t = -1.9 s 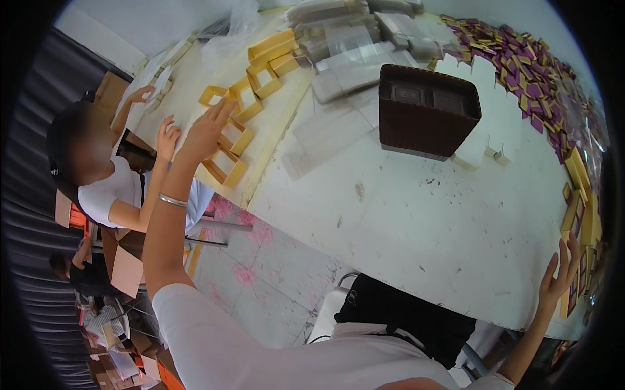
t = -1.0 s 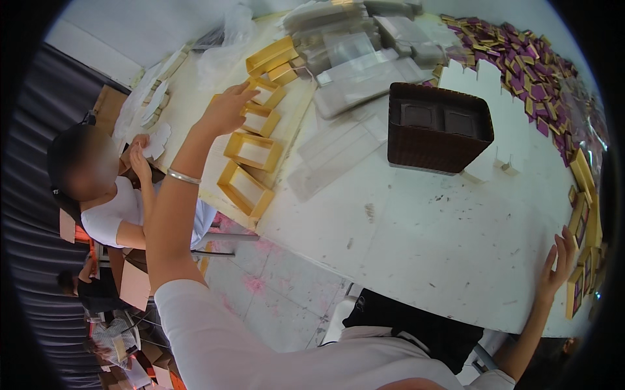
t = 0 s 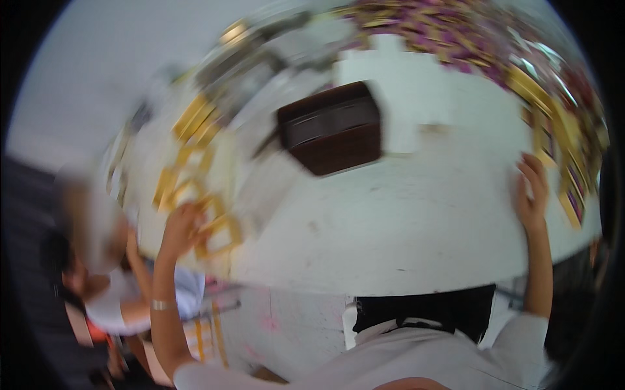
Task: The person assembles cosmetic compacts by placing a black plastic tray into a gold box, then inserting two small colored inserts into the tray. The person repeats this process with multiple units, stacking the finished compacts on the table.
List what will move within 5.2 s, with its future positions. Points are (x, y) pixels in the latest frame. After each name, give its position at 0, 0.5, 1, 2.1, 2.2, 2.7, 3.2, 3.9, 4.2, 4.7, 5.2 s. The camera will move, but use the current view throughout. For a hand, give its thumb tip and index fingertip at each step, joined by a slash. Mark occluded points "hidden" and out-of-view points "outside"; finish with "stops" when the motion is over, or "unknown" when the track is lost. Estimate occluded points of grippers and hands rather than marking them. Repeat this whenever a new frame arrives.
gold box: (186, 192) (249, 243) (506, 165) (497, 161) (497, 161) (497, 161) (497, 161) (494, 165) (486, 161) (486, 157) (484, 154)
gold box: (207, 212) (293, 284) (529, 199) (503, 192) stops
gold box: (219, 237) (310, 311) (528, 234) (495, 233) stops
black plastic tray: (327, 115) (327, 115) (327, 115) (327, 115) (327, 115) (287, 120) (453, 154) (467, 152) (466, 149) stops
left hand: (206, 234)/(200, 217) (252, 287)/(243, 278) (486, 228)/(489, 194) (454, 234)/(448, 191) (417, 211)/(404, 173) (271, 153)/(265, 146) (424, 129)/(430, 118) (465, 176)/(456, 134) (454, 172)/(451, 131) (458, 170)/(456, 130) (463, 166)/(455, 130)
right hand: (522, 174)/(519, 163) (509, 185)/(513, 177) (539, 204)/(539, 170) (517, 108)/(515, 97) (513, 103)/(511, 92) (520, 108)/(518, 91) (528, 168)/(534, 130) (494, 164)/(482, 143) (498, 149)/(486, 141) (492, 139)/(486, 132) (490, 138)/(486, 131)

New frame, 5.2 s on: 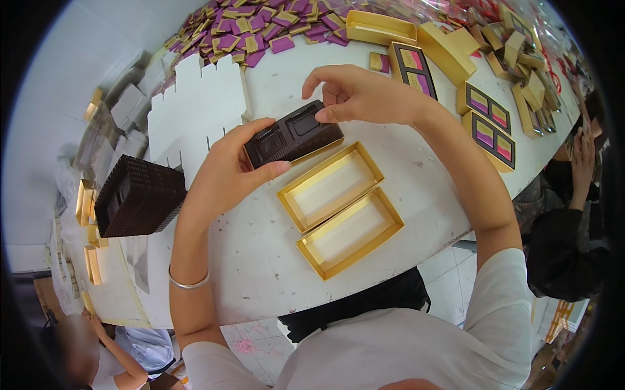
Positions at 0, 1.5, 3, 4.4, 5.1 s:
gold box: (297, 146) (292, 132) stops
black plastic tray: hidden (116, 193) (327, 171) (325, 184) (329, 176)
left hand: (287, 165)/(275, 125) (115, 217)/(95, 192) (315, 229)/(283, 168) (317, 235)/(292, 167) (122, 220)/(118, 213)
right hand: (317, 117)/(315, 109) (309, 102)/(322, 99) (372, 174)/(358, 157) (383, 208)/(346, 146) (371, 254)/(375, 240)

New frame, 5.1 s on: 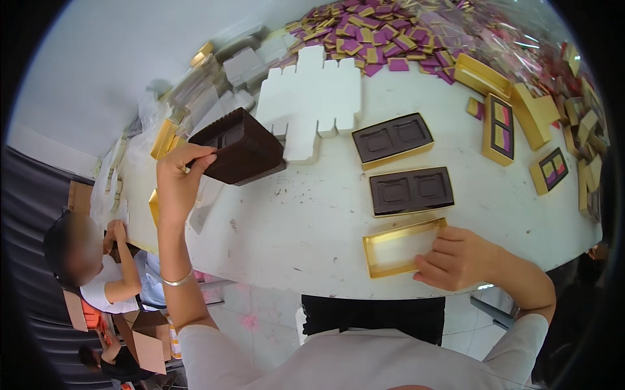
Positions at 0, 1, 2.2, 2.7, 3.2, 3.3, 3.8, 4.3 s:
gold box: (394, 143) (394, 143) (394, 143) (394, 143) (394, 143) (394, 143) (407, 146) (399, 146)
gold box: (405, 249) (404, 257) (406, 254) (401, 251) (419, 247) stops
black plastic tray: (393, 138) (393, 138) (393, 138) (393, 138) (393, 138) (393, 138) (406, 143) (398, 144)
black plastic tray: (217, 138) (447, 252) (406, 252) (402, 251) (420, 247) stops
purple and gold insert: (479, 112) (479, 112) (479, 112) (479, 112) (479, 112) (479, 112) (466, 96) (391, 158)
left hand: (213, 159)/(212, 151) (370, 290)/(380, 223) (373, 277)/(390, 230) (370, 274)/(385, 237) (384, 223)/(381, 179) (384, 181)/(377, 141) (392, 169)/(382, 131) (394, 170)/(386, 133)
right hand: (421, 273)/(429, 262) (474, 264)/(461, 242) (443, 274)/(434, 257) (430, 282)/(440, 264) (474, 219)/(473, 195) (487, 151)/(483, 132) (467, 113)/(464, 103) (399, 161)/(400, 150)

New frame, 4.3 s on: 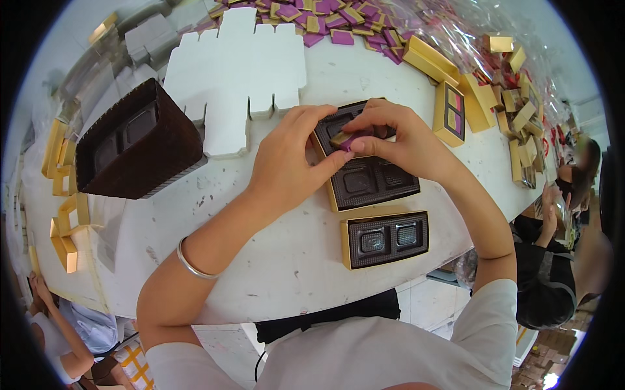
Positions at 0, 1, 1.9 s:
left hand: (344, 155)/(334, 111) (343, 155)/(331, 112) (348, 219)/(358, 160)
right hand: (352, 144)/(350, 131) (367, 45)/(375, 41) (363, 188)/(359, 181)

